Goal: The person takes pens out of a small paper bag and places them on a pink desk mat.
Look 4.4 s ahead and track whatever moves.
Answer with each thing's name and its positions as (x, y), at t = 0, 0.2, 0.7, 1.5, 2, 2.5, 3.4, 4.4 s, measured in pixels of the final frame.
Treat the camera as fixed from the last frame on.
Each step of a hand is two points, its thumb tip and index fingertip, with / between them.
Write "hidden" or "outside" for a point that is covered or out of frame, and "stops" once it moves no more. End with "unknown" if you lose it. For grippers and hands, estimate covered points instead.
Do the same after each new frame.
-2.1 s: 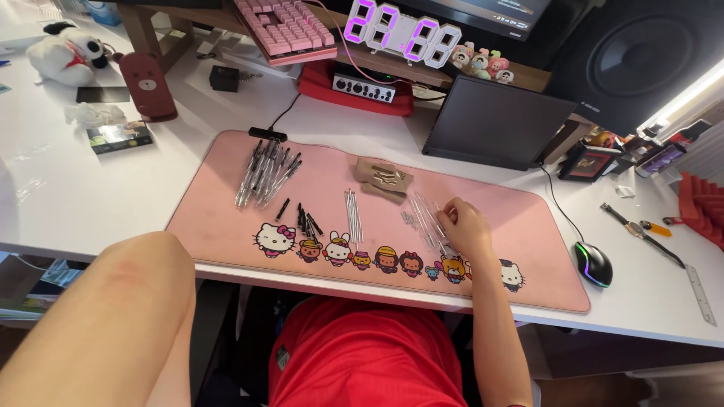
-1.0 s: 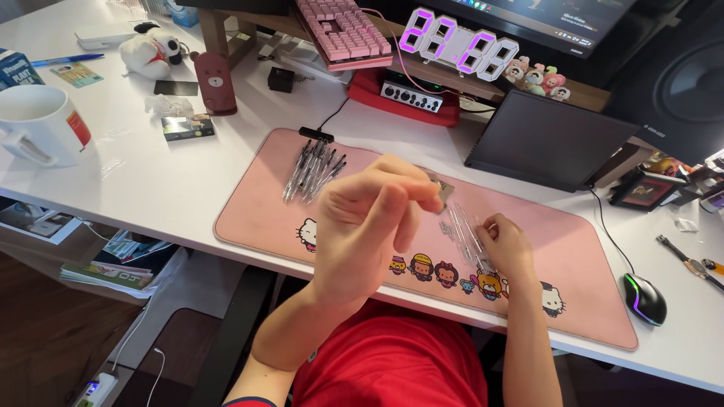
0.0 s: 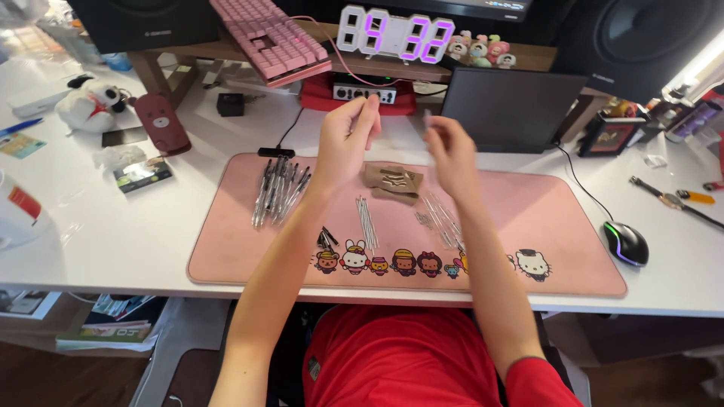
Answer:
small brown paper bag: (393, 182) (393, 182) (393, 182) (391, 156) (385, 154) (392, 159) (402, 152) (401, 153)
clear pen barrel: hidden (410, 132) (377, 128) (380, 129) (386, 133) (395, 140) stops
left hand: (376, 101)/(380, 130) (391, 116)/(385, 111) (363, 141)/(361, 134) (369, 141)/(369, 135) (380, 152)/(376, 147) (381, 161)/(377, 150) (385, 155)/(386, 155) (384, 155)/(383, 149)
right hand: (429, 132)/(427, 122) (414, 126)/(415, 123) (388, 140)/(395, 135) (402, 131)/(401, 131) (388, 136)/(384, 139) (401, 129)/(396, 132) (417, 122)/(407, 128) (416, 124)/(407, 128)

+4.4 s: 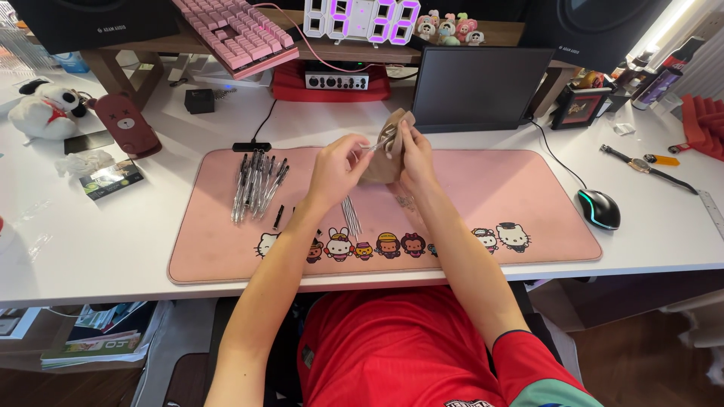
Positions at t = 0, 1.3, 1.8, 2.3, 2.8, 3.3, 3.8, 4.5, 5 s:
clear pen barrel: (378, 144) (380, 140) (376, 141) (375, 145) (366, 140) (365, 137) (341, 132) (366, 148) (368, 151)
left hand: (370, 156)/(369, 149) (365, 148)/(363, 153) (364, 153)/(361, 151) (364, 152)/(363, 157) (357, 147)/(355, 141) (354, 135)/(352, 136) (341, 125)/(343, 124) (370, 153)/(365, 150) (369, 155)/(368, 151)
right hand: (401, 120)/(393, 125) (409, 119)/(403, 130) (406, 123)/(404, 133) (407, 124)/(405, 135) (407, 123)/(402, 135) (404, 121)/(400, 136) (388, 128)/(388, 139) (381, 130)/(381, 144) (384, 127)/(380, 141)

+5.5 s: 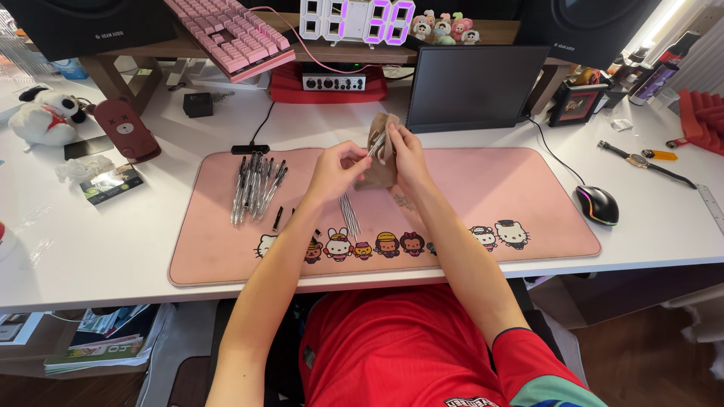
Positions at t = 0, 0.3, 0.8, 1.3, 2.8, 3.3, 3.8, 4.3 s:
clear pen barrel: (371, 149) (368, 151) (370, 149) (367, 147) (351, 135) (340, 130) (367, 154) (364, 153)
left hand: (370, 160)/(369, 155) (366, 160)/(367, 155) (370, 161)/(369, 155) (364, 154)/(364, 149) (353, 138)/(345, 135) (340, 127)/(338, 126) (371, 159)/(369, 151) (368, 159)/(362, 150)

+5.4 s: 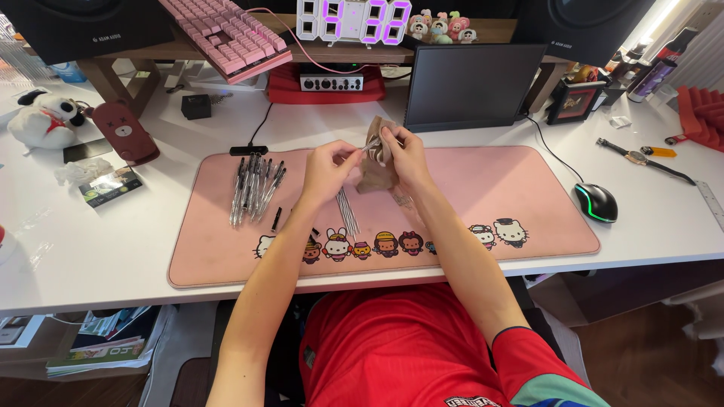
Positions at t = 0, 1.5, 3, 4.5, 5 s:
clear pen barrel: (362, 150) (330, 122) (334, 126) (368, 144) (338, 136)
left hand: (359, 153)/(361, 153) (323, 128)/(328, 130) (328, 130)/(333, 133) (355, 149)/(362, 155) (336, 130)/(339, 124)
right hand: (384, 129)/(386, 142) (390, 173)/(394, 168) (393, 188)/(397, 180) (396, 128)/(397, 122) (383, 136)/(383, 133)

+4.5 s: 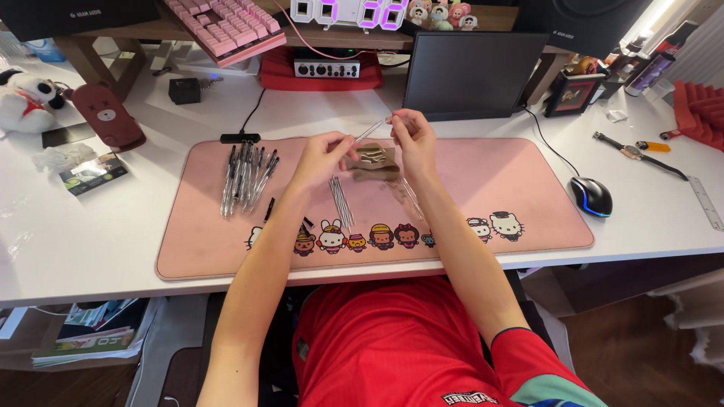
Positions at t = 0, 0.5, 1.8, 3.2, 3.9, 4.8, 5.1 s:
clear pen barrel: (364, 135) (334, 126) (352, 127) (348, 127) (350, 130) (359, 135) (361, 134)
small metal pen tip: (389, 120) (377, 128) (380, 127) (393, 124) (387, 126) stops
left hand: (352, 139)/(359, 146) (332, 119)/(335, 113) (341, 123)/(337, 121) (347, 130)/(343, 127) (347, 133)/(342, 128) (357, 142)/(353, 138) (357, 143)/(353, 138)
right hand: (394, 118)/(394, 112) (380, 126)/(380, 123) (385, 125)/(384, 121) (396, 121)/(393, 120) (392, 124)/(390, 124) (394, 123)/(390, 120) (392, 125)/(389, 117)

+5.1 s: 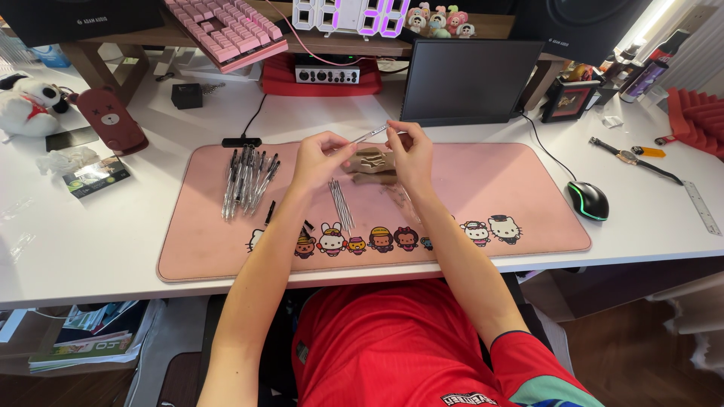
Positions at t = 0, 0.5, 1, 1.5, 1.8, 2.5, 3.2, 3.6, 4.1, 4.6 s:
small brown paper bag: (371, 165) (371, 165) (371, 165) (371, 165) (354, 164) (372, 160) (364, 164) stops
clear pen barrel: (361, 139) (362, 141) (366, 155) (338, 134) (324, 152) hidden hidden hidden hidden hidden
thin white pen refill: hidden hidden hidden hidden hidden hidden hidden hidden (360, 215) (353, 145)
left hand: (357, 148)/(353, 143) (360, 151)/(355, 147) (367, 160)/(367, 159) (341, 145)/(337, 140) (322, 161)/(321, 159) (347, 175)/(337, 177) (334, 139)/(325, 147) (331, 137)/(323, 145) (333, 139)/(324, 149) (347, 141)/(352, 152)
right hand: (391, 130)/(388, 122) (390, 130)/(388, 121) (386, 128)/(383, 124) (367, 137)/(369, 128) (350, 166)/(352, 156) (369, 138)/(371, 132) (349, 185)/(349, 185) (348, 198)/(352, 198) (350, 194)/(355, 192) (353, 139)/(353, 143)

